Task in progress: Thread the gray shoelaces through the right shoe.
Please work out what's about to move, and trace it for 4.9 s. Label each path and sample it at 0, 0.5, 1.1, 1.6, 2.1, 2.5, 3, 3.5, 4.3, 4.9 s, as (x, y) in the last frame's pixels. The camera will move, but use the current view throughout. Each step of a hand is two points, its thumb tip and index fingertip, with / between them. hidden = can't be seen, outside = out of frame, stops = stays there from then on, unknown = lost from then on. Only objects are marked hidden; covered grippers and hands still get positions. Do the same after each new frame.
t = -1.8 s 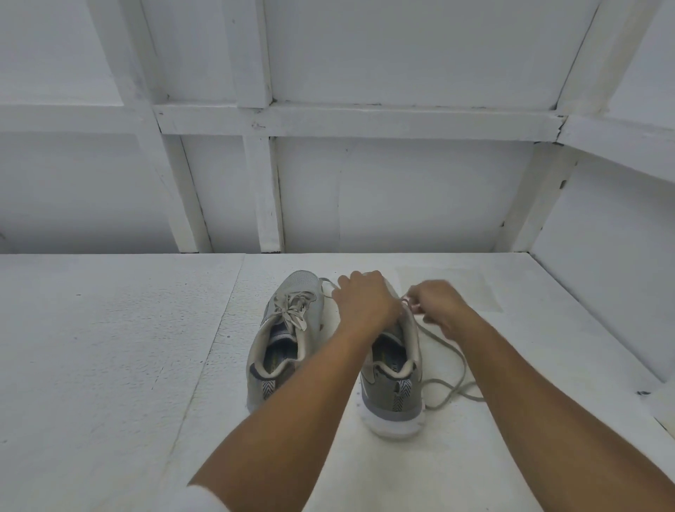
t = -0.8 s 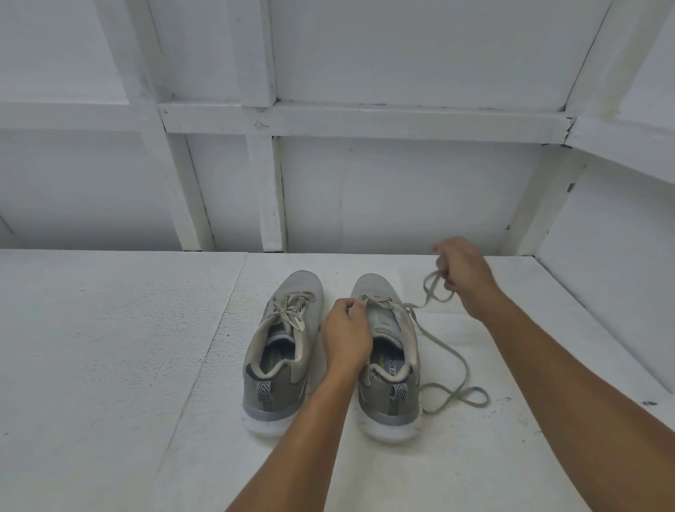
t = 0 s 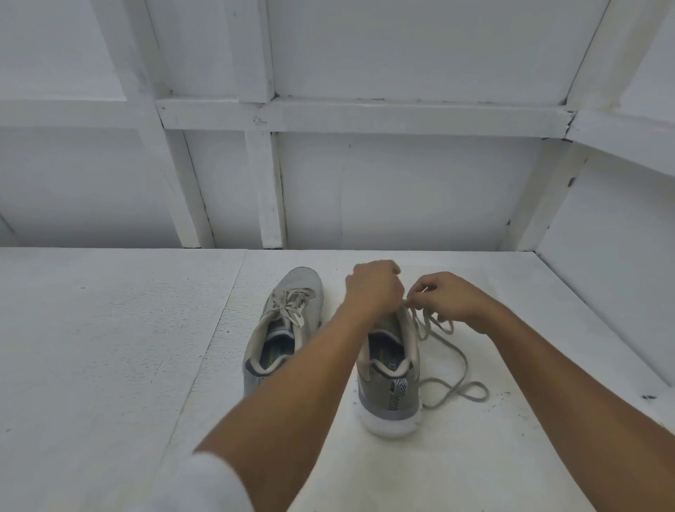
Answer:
gray shoelace: (435, 333) (438, 336) (428, 228) (434, 268) (435, 269) (411, 317) (414, 305) (414, 325) (420, 337) (419, 338)
left hand: (389, 277)/(395, 266) (401, 291)/(401, 293) (413, 183)/(424, 170) (416, 265)/(426, 288) (354, 276)/(365, 282) (369, 261)/(353, 269) (377, 248)/(366, 258) (365, 294)/(362, 302) (348, 306)/(357, 304) (349, 307)/(358, 306)
right hand: (411, 300)/(409, 304) (444, 308)/(436, 305) (425, 272)/(423, 312) (464, 208)/(456, 246) (464, 230)/(458, 264) (443, 282)/(440, 293) (393, 264)/(388, 271) (380, 285)/(378, 294) (373, 299)/(374, 308) (369, 300)/(371, 308)

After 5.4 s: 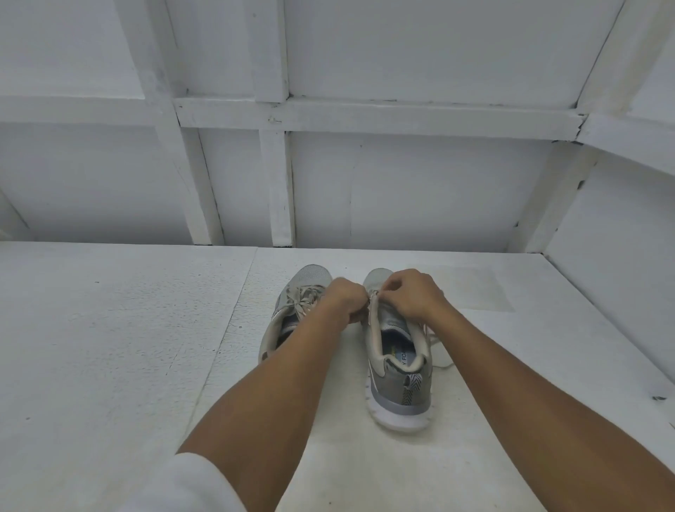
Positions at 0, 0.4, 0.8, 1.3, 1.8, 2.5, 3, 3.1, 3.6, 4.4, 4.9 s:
gray shoelace: (430, 336) (361, 288) (384, 294) (366, 282) (382, 294) (375, 294) (414, 305) (413, 305) (378, 293) (443, 365) (443, 366)
left hand: (361, 294)/(368, 296) (292, 171)/(299, 165) (351, 268)/(346, 276) (314, 216)/(318, 223) (354, 289)/(359, 280) (354, 258)/(346, 260) (363, 289)/(354, 285) (357, 289)/(351, 291) (393, 224)/(399, 238) (390, 292)/(402, 294) (392, 296)/(404, 299)
right hand: (376, 290)/(379, 293) (409, 328)/(420, 327) (426, 307)/(415, 317) (415, 298)/(417, 300) (397, 299)/(412, 316) (407, 303)/(403, 303) (447, 339)/(455, 344) (436, 312)/(442, 319) (402, 300)/(416, 317) (422, 312)/(420, 317) (422, 314)/(420, 318)

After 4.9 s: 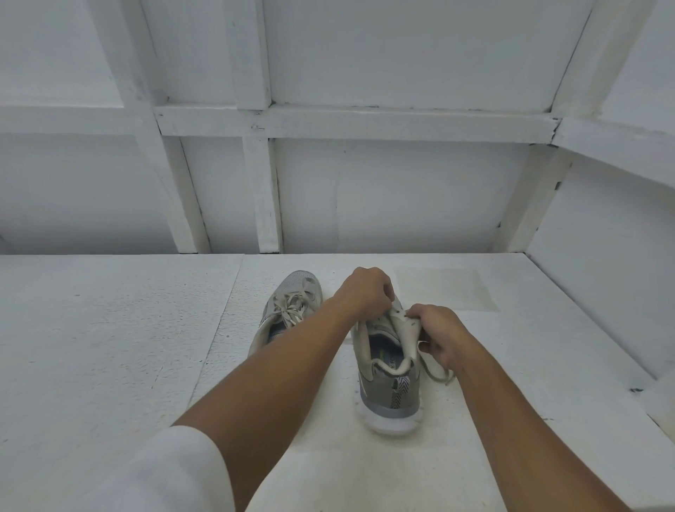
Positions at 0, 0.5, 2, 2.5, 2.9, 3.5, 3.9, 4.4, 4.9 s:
gray shoelace: (430, 367) (430, 368) (421, 281) (434, 301) (417, 308) (401, 277) (419, 295) (428, 319) (433, 361)
left hand: (379, 300)/(391, 302) (392, 304)/(397, 305) (360, 302)/(361, 297) (396, 297)/(401, 298) (411, 252)/(414, 243) (428, 220)/(435, 205) (434, 266)/(435, 246) (368, 299)/(368, 294) (347, 308)/(363, 311)
right hand: (409, 317)/(407, 320) (409, 312)/(403, 320) (482, 214)/(479, 212) (459, 238)/(454, 241) (431, 279)/(418, 285) (421, 249)/(415, 264) (437, 234)/(431, 242) (402, 234)/(393, 239) (365, 296)/(364, 299)

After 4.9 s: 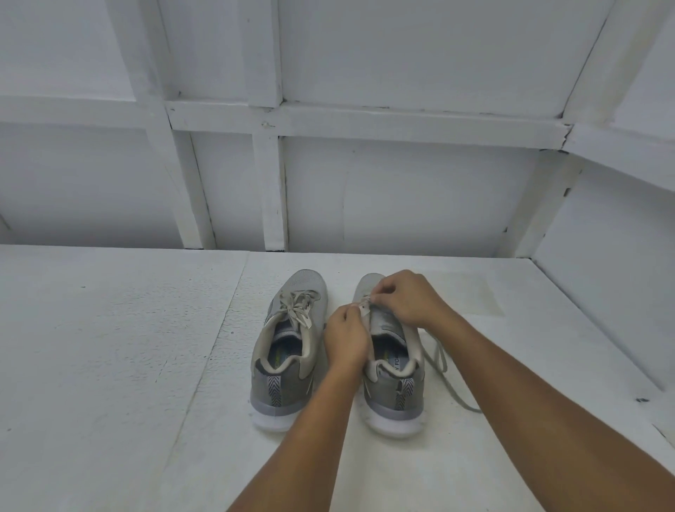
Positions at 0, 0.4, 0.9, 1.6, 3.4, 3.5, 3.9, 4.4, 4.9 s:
gray shoelace: (439, 364) (439, 367) (438, 368) (366, 303) hidden (360, 294) (362, 302) (443, 376) (442, 378)
right hand: (372, 297)/(370, 300) (371, 302)/(369, 307) (370, 303)/(368, 309) (369, 300)/(368, 310) (404, 312)/(414, 315) (404, 307)/(411, 313) (392, 304)/(405, 314) (411, 308)/(412, 320) (422, 313)/(418, 321)

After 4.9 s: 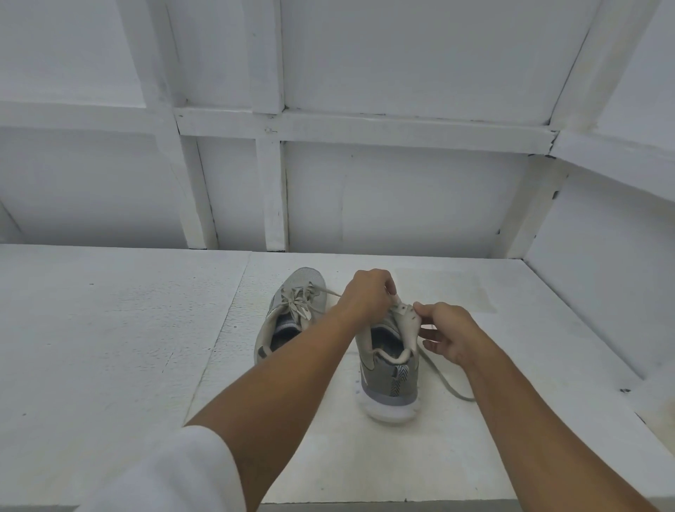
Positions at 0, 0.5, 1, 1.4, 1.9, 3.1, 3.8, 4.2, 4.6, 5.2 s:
gray shoelace: (435, 367) (435, 367) (434, 368) (434, 364) (430, 350) (429, 313) (423, 291) (411, 291) (458, 278) (420, 310)
left hand: (387, 295)/(392, 294) (389, 298)/(393, 295) (392, 302)/(396, 299) (395, 300)/(399, 298) (382, 301)/(388, 291) (400, 286)/(406, 278) (419, 245)/(424, 237) (445, 247)/(457, 226) (459, 318)/(465, 300) (375, 298)/(366, 299)
right hand: (416, 307)/(412, 315) (415, 308)/(411, 315) (415, 308)/(410, 315) (411, 295)/(406, 310) (408, 298)/(406, 304) (437, 267)/(428, 271) (422, 288)/(434, 291) (428, 239)/(410, 243) (429, 224)/(428, 227) (390, 262)/(385, 271)

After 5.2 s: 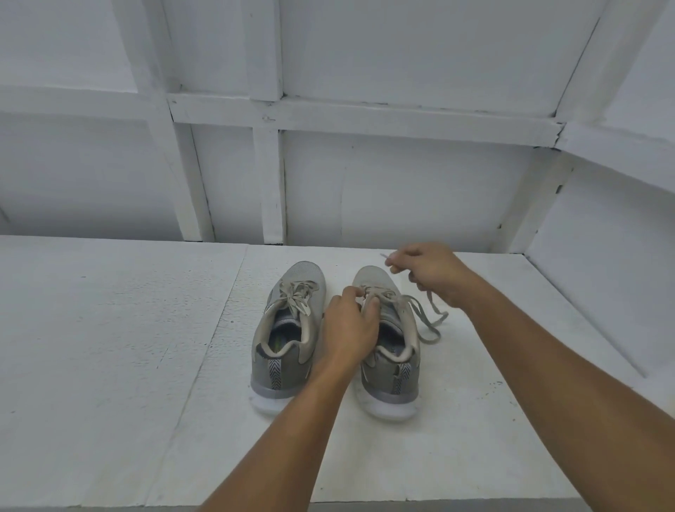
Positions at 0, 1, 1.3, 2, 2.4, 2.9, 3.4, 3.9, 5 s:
gray shoelace: (422, 306) (366, 294) (364, 294) (364, 289) (370, 289) (380, 297) (349, 284) (377, 291) (397, 299)
left hand: (377, 293)/(367, 294) (350, 302)/(358, 301) (350, 302)/(361, 302) (354, 298)/(366, 302) (321, 251)/(334, 253) (349, 302)/(341, 308) (313, 239)/(307, 251) (352, 308)/(348, 309) (393, 287)/(397, 288)
right hand: (392, 256)/(387, 266) (370, 292)/(369, 300) (368, 294)/(366, 301) (370, 285)/(367, 298) (382, 299)/(380, 278) (396, 312)/(422, 294) (397, 306)/(411, 302) (401, 302)/(405, 313) (414, 306)/(406, 315)

